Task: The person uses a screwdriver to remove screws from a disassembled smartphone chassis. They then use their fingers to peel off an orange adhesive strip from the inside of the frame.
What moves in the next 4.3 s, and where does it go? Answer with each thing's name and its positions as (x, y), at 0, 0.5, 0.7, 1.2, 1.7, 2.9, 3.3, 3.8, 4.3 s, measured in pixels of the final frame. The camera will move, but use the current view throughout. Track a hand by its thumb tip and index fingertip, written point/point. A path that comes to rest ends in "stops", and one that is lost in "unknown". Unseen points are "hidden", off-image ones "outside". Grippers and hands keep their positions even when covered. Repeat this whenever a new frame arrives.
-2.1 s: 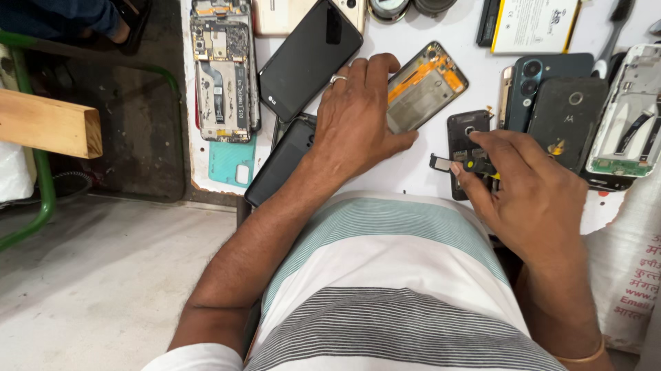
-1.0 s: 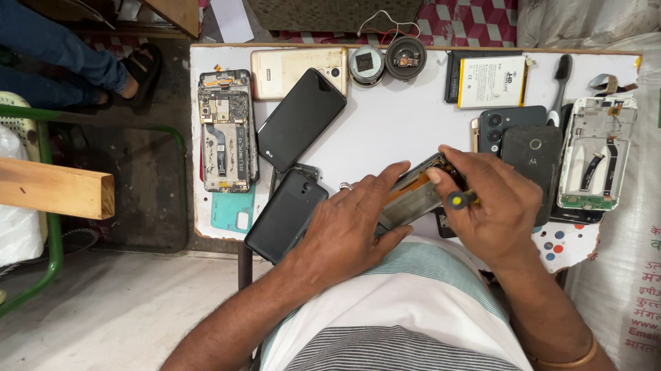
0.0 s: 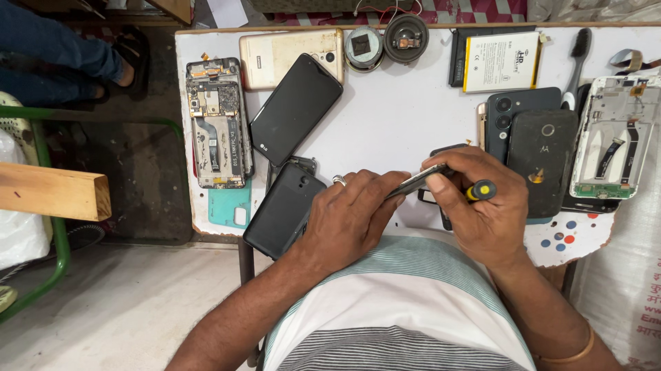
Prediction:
phone chassis with orange strip: (411, 184) (408, 188) (404, 188) (408, 191) (422, 192) (405, 162) (435, 175) (436, 178) (418, 188)
yellow and black screwdriver: (478, 191) (490, 194) (489, 191) (495, 182) (507, 167) (469, 229) (505, 204) (506, 210) (482, 215)
left hand: (400, 200)/(403, 174) (406, 208)/(398, 162) (399, 201)/(396, 160) (386, 182)/(401, 161) (387, 195)/(400, 155) (369, 179)/(381, 143) (377, 194)/(385, 156) (181, 127)/(195, 115) (177, 141)/(184, 123)
right hand: (432, 177)/(431, 162) (437, 185)/(445, 148) (435, 185)/(438, 149) (439, 175)/(441, 143) (452, 151)/(455, 123) (414, 205)/(424, 186) (453, 190)/(464, 164) (457, 192)/(464, 166) (441, 201)/(449, 174)

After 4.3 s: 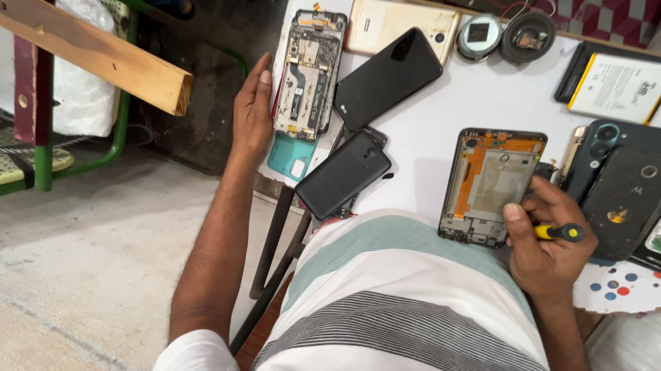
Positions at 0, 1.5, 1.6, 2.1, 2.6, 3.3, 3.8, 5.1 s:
yellow and black screwdriver: (554, 232) (559, 218) (558, 220) (560, 220) stops
opened phone with circuit board and red back: (308, 80) (319, 58) (317, 59) (321, 60) (322, 55) (261, 41) (296, 37) (339, 48)
left hand: (265, 73)/(272, 59) (338, 105)/(284, 30) (332, 101)/(282, 31) (334, 101)/(294, 35) (329, 100)/(290, 26) (282, 83)/(238, 38) (314, 84)/(271, 33) (338, 117)/(298, 31)

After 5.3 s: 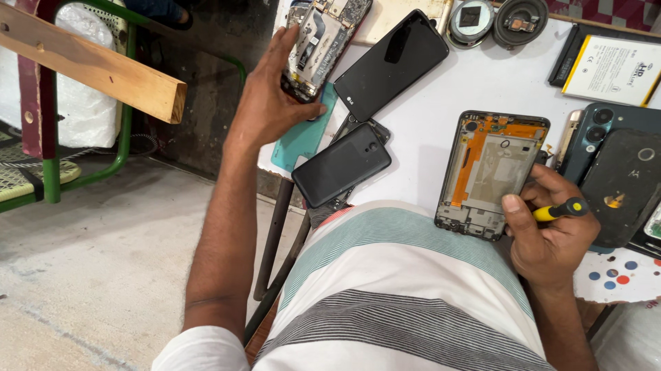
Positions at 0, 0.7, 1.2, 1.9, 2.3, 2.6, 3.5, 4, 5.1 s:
opened phone with circuit board and red back: (323, 43) (308, 48) stops
black LG phone: (390, 65) (396, 63) (399, 76) (394, 75) stops
black back cover with dark phone frame: (342, 166) (342, 166) (342, 166) (341, 160) (337, 155) (328, 142) (337, 179) (354, 172) (233, 34)
left hand: (324, 113)/(293, 24) (380, 119)/(372, 50) (363, 66)/(407, 38) (354, 191)/(337, 108) (336, 190)/(314, 116) (338, 178)/(308, 112) (333, 207)/(310, 146) (359, 208)/(338, 136) (258, 30)/(240, 12)

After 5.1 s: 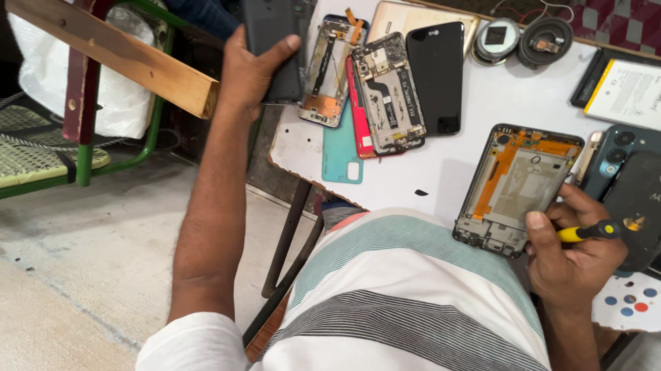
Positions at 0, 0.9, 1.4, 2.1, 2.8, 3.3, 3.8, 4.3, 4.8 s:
phone chassis with orange strip: (515, 190) (503, 189) (506, 195) (504, 197) (505, 196) (517, 196) (516, 190) (509, 183) (511, 179)
yellow and black screwdriver: (584, 233) (566, 222) (571, 227) (568, 230) (570, 228) (584, 233) (582, 231) (575, 226) (581, 215)
opened phone with circuit board and red back: (387, 95) (387, 95) (378, 116) (382, 103) stops
black back cover with dark phone frame: (275, 43) (317, 76) (317, 76) (337, 78) (336, 82) (334, 72) (332, 57) stops
left hand: (295, 41)/(280, 24) (400, 124)/(356, 54) (407, 168)/(403, 96) (367, 94)/(337, 44) (357, 114)/(314, 61) (341, 113)/(298, 57) (348, 85)/(295, 21) (468, 178)/(476, 129) (485, 172)/(498, 141)
right hand: (532, 211)/(551, 188) (525, 209)/(549, 186) (531, 214)/(549, 189) (526, 217)/(545, 191) (526, 215)/(546, 191) (536, 217)/(556, 196) (534, 214)/(555, 191) (526, 210)/(545, 183) (535, 204)/(551, 167)

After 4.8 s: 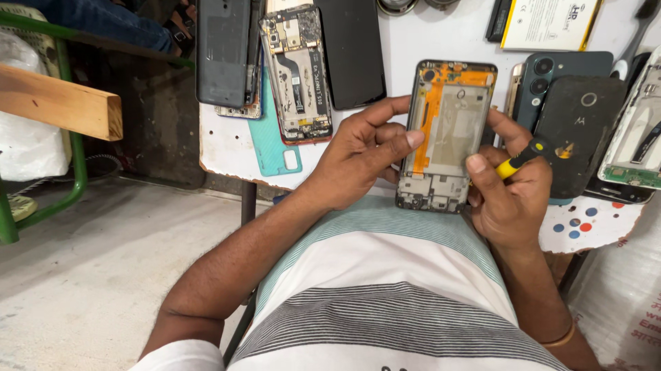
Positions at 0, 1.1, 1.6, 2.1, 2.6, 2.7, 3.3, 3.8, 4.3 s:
phone chassis with orange strip: (445, 137) (421, 125) (419, 132) (418, 136) (423, 138) (424, 137) (417, 136) stops
yellow and black screwdriver: (518, 160) (498, 178) (493, 184) (490, 187) (497, 185) (500, 183) (496, 185) stops
left hand: (415, 137)/(426, 99) (382, 108)/(381, 68) (374, 102)/(379, 66) (376, 103)/(379, 64) (396, 124)/(380, 67) (399, 128)/(381, 61) (392, 113)/(383, 56) (390, 107)/(384, 60) (385, 101)/(380, 61)
right hand: (473, 159)/(484, 115) (446, 181)/(461, 139) (444, 189)/(459, 147) (440, 191)/(455, 150) (447, 193)/(457, 149) (450, 193)/(462, 149) (444, 205)/(459, 148) (448, 205)/(460, 149) (438, 204)/(453, 151)

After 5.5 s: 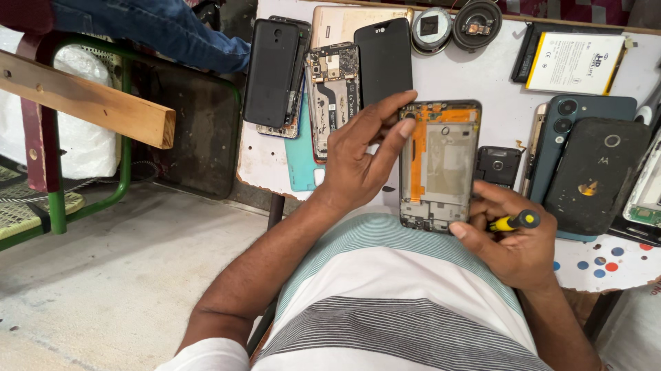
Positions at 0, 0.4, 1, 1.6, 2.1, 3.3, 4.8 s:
phone chassis with orange strip: (439, 167) (454, 170) (450, 181) (438, 158) (506, 182) (453, 201) (459, 202)
yellow and black screwdriver: (512, 222) (536, 216) (514, 214) (540, 227) (545, 246) (532, 245) (531, 236)
left hand: (412, 128)/(411, 96) (435, 159)/(423, 93) (441, 200)/(457, 107) (427, 147)/(458, 107) (481, 193)/(517, 176) (471, 169)/(491, 185) (474, 174)/(489, 195)
right hand: (460, 228)/(473, 182) (488, 223)/(480, 176) (464, 218)/(462, 179) (489, 209)/(495, 185) (506, 204)/(527, 194) (490, 191)/(510, 179) (472, 199)/(508, 179)

